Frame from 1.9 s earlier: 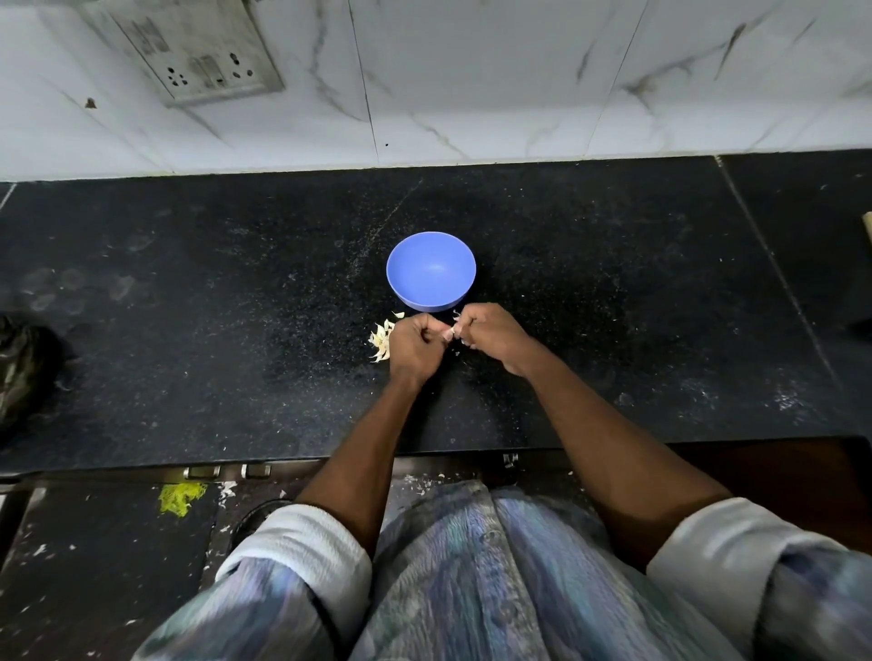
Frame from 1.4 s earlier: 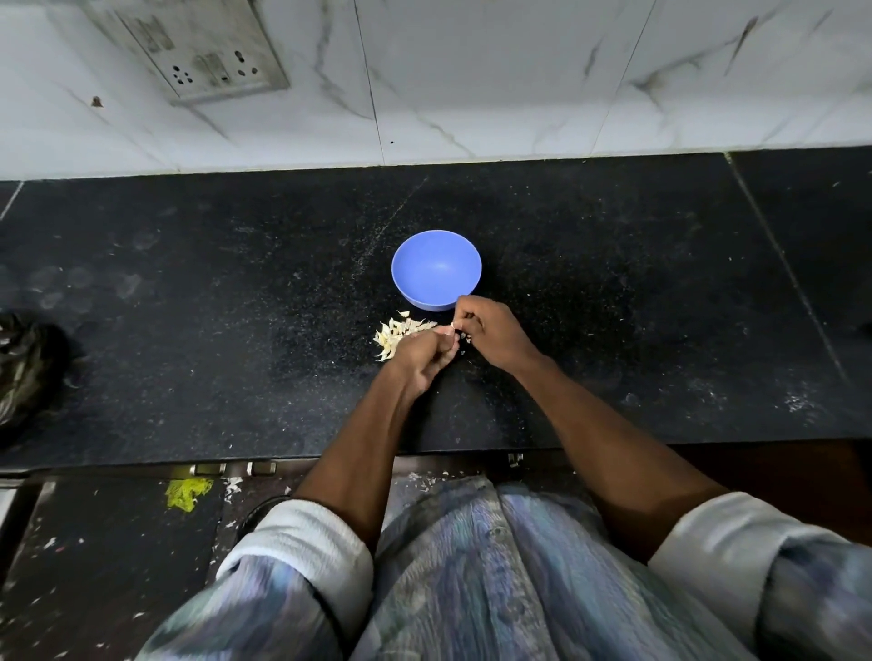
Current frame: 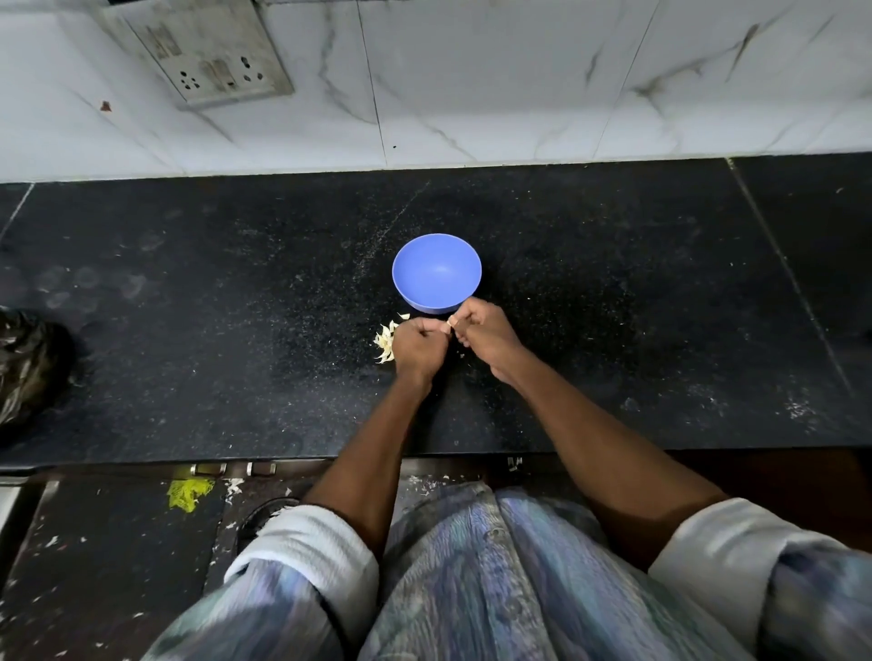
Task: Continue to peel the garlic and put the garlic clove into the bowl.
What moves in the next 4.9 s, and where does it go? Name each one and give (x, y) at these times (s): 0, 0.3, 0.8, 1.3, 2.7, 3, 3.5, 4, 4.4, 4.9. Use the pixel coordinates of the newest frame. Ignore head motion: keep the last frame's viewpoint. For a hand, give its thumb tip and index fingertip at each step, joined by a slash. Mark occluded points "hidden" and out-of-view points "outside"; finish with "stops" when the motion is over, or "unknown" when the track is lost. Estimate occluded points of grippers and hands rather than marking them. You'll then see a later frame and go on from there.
left hand: (441, 339)/(451, 336) (441, 356)/(454, 342) (446, 339)/(449, 338) (448, 336)/(448, 327) (456, 324)/(456, 331) (450, 327)/(459, 335) (453, 326)/(456, 330) (458, 326)/(465, 339) (453, 328)/(468, 343) (454, 329)/(458, 336)
right hand: (456, 324)/(454, 329) (452, 342)/(451, 333) (463, 336)/(458, 329) (462, 336)/(463, 331) (461, 328)/(461, 324) (462, 327)/(462, 323) (462, 327)/(462, 319) (466, 330)/(462, 321) (461, 333)/(460, 329) (458, 333)/(462, 329)

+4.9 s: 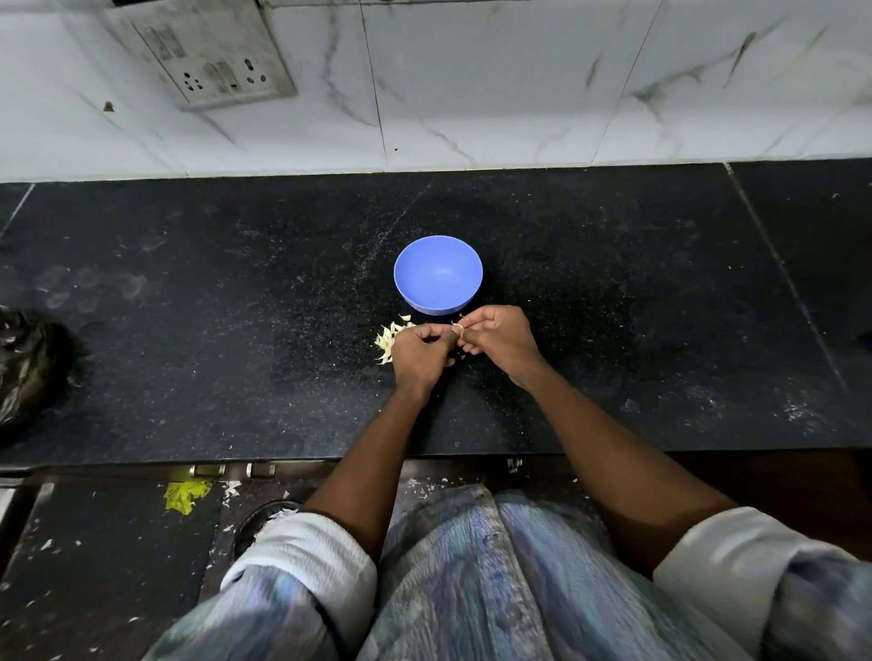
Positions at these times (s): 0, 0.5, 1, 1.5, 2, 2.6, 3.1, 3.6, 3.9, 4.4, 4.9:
left hand: (456, 330)/(459, 338) (444, 336)/(457, 337) (453, 335)/(461, 339) (456, 338)/(460, 346) (443, 328)/(447, 347) (443, 334)/(447, 335) (441, 335)/(448, 335) (437, 330)/(443, 327) (439, 336)/(444, 335) (434, 333)/(444, 333) (444, 348)/(452, 340)

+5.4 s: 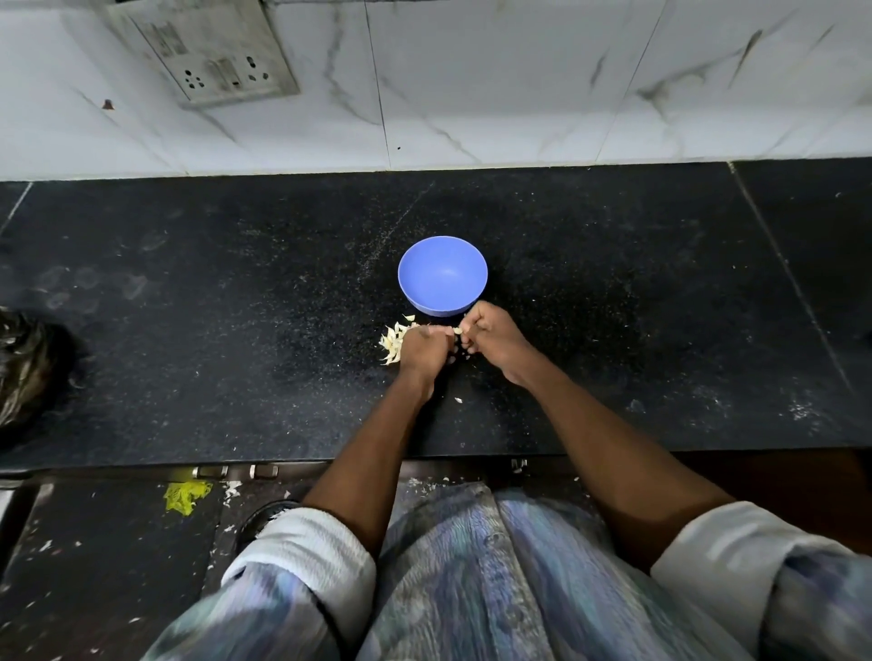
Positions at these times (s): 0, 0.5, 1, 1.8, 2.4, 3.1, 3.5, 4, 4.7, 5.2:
garlic clove: (456, 331) (458, 329) (458, 333) (457, 330) (463, 330) (459, 328) (461, 333) (464, 335) (464, 301) (422, 278)
left hand: (442, 341)/(454, 337) (440, 341)/(449, 332) (451, 335)/(454, 337) (445, 341)/(456, 338) (459, 340)/(458, 333) (443, 333)/(453, 325) (457, 340)/(457, 331) (438, 351)/(450, 339) (430, 349)/(445, 339) (410, 342)/(427, 329)
right hand: (469, 329)/(463, 331) (465, 335)/(462, 329) (465, 335)/(463, 331) (463, 334)/(459, 332) (469, 336)/(466, 333) (470, 332)/(457, 332) (466, 335)/(457, 336) (466, 328)/(461, 335) (461, 311)/(456, 307) (457, 324)/(462, 336)

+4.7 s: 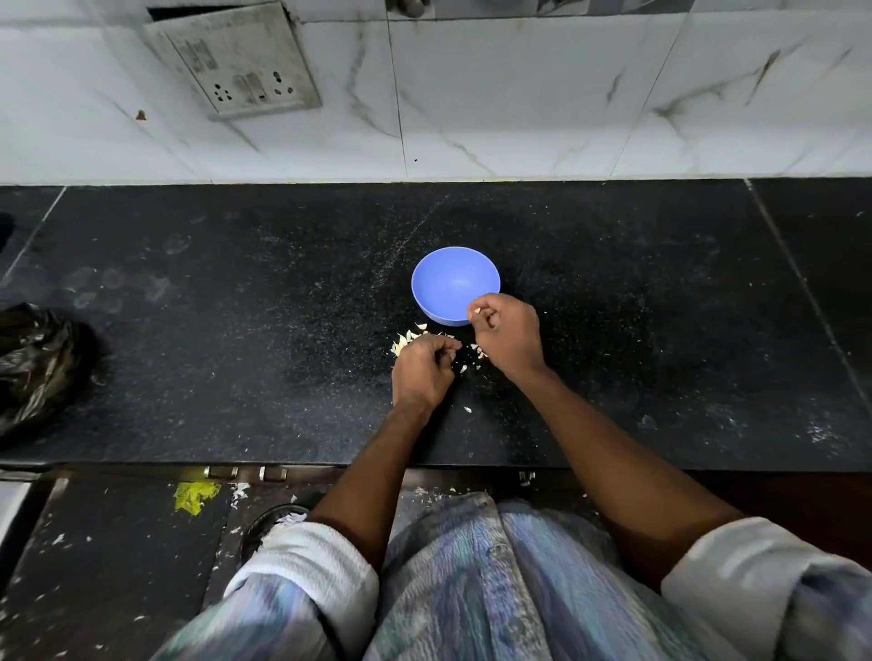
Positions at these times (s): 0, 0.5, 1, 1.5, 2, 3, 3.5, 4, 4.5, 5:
garlic clove: (477, 311) (437, 287) stops
garlic clove: hidden hidden hidden (443, 337) (449, 345) (446, 344) (444, 343) (454, 336) (459, 347) (466, 348)
left hand: (441, 358)/(456, 348) (422, 350)/(439, 338) (390, 355)/(405, 342) (407, 356)/(421, 341) (441, 357)/(446, 342) (399, 345)/(411, 331) (443, 344)/(446, 339) (448, 341)/(453, 336) (452, 350)/(459, 345) (459, 352)/(468, 348)
right hand: (474, 321)/(469, 317) (469, 334)/(473, 345) (450, 356)/(438, 344) (457, 346)/(448, 341) (454, 349)/(453, 341) (444, 346)/(441, 330) (455, 358)/(449, 349) (465, 341)/(456, 343) (464, 351)/(460, 354) (472, 357)/(466, 358)

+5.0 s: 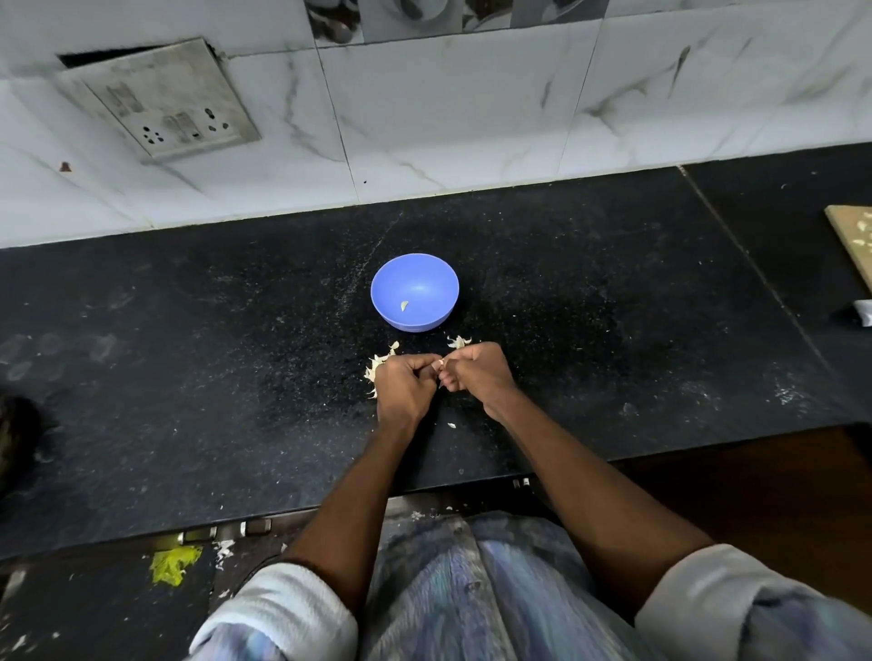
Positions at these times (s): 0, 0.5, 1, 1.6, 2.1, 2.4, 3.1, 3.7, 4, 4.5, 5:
right hand: (448, 371)/(442, 373) (445, 356)/(440, 359) stops

